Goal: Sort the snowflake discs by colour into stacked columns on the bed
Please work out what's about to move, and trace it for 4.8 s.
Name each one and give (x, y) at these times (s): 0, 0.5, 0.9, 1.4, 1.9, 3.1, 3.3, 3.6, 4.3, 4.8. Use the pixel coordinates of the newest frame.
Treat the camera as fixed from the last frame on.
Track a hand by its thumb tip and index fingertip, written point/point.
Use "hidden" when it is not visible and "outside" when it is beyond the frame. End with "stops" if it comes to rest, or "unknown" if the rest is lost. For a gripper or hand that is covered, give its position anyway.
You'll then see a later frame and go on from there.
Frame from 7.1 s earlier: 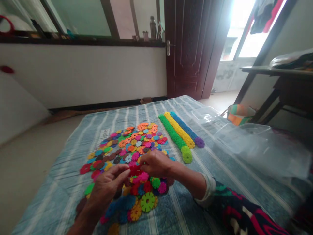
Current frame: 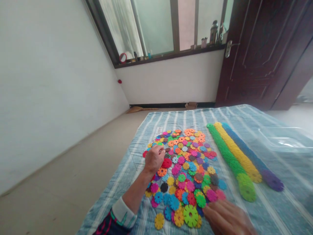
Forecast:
left hand: (164, 150)/(166, 149) (172, 138)/(176, 135) (170, 137)/(172, 135) (170, 142)/(171, 141) (193, 146)/(193, 143) (164, 146)/(168, 145) (163, 143)/(166, 142) (161, 140)/(162, 139) (162, 142)/(164, 142) (176, 156)/(179, 155)

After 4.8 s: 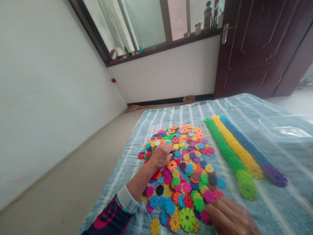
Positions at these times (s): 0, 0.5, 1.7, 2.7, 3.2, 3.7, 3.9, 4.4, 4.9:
left hand: (172, 156)/(175, 154) (161, 142)/(163, 143) (150, 152)/(152, 148) (147, 147)/(152, 144) (167, 156)/(169, 155) (175, 147)/(178, 146) (178, 150)/(181, 147) unknown

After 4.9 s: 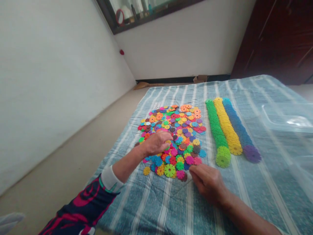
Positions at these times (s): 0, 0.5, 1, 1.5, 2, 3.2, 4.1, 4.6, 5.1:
left hand: (170, 145)/(173, 143) (160, 160)/(166, 156) (154, 152)/(157, 154) (166, 141)/(167, 140) (161, 133)/(162, 135) (167, 130)/(167, 134) (174, 151)/(180, 147) (164, 151)/(169, 149) (160, 134)/(166, 130)

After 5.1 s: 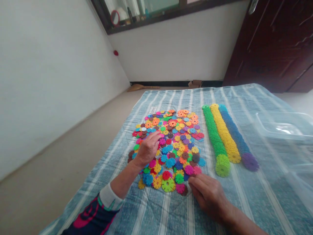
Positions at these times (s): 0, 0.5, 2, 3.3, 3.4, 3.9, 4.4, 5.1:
left hand: (158, 142)/(164, 138) (169, 155)/(171, 154) (186, 154)/(185, 153) (187, 149)/(190, 144) (187, 143)/(191, 139) (179, 145)/(186, 141) (180, 154)/(185, 150) (189, 149)/(187, 142)

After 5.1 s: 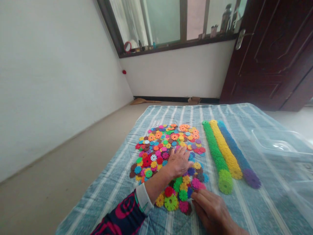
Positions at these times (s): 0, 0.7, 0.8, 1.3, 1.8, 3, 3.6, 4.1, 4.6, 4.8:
purple snowflake disc: hidden hidden hidden hidden hidden (151, 155) (188, 171) (211, 175) (254, 177) (255, 177)
left hand: (193, 163)/(190, 155) (178, 168)/(168, 155) (185, 170)/(175, 156) (179, 171)/(171, 158) (175, 162)/(167, 152) (148, 160)/(152, 155) (181, 170)/(182, 174) (190, 171)/(192, 174) (157, 156)/(156, 156) (154, 156)/(153, 155)
right hand: (197, 200)/(191, 201) (197, 205)/(191, 202) (197, 205)/(192, 202) (198, 206)/(192, 202) (198, 207)/(193, 202) (198, 206)/(193, 201) (205, 189)/(201, 181) (220, 176)/(219, 183) (263, 175)/(262, 182) (261, 174)/(260, 180)

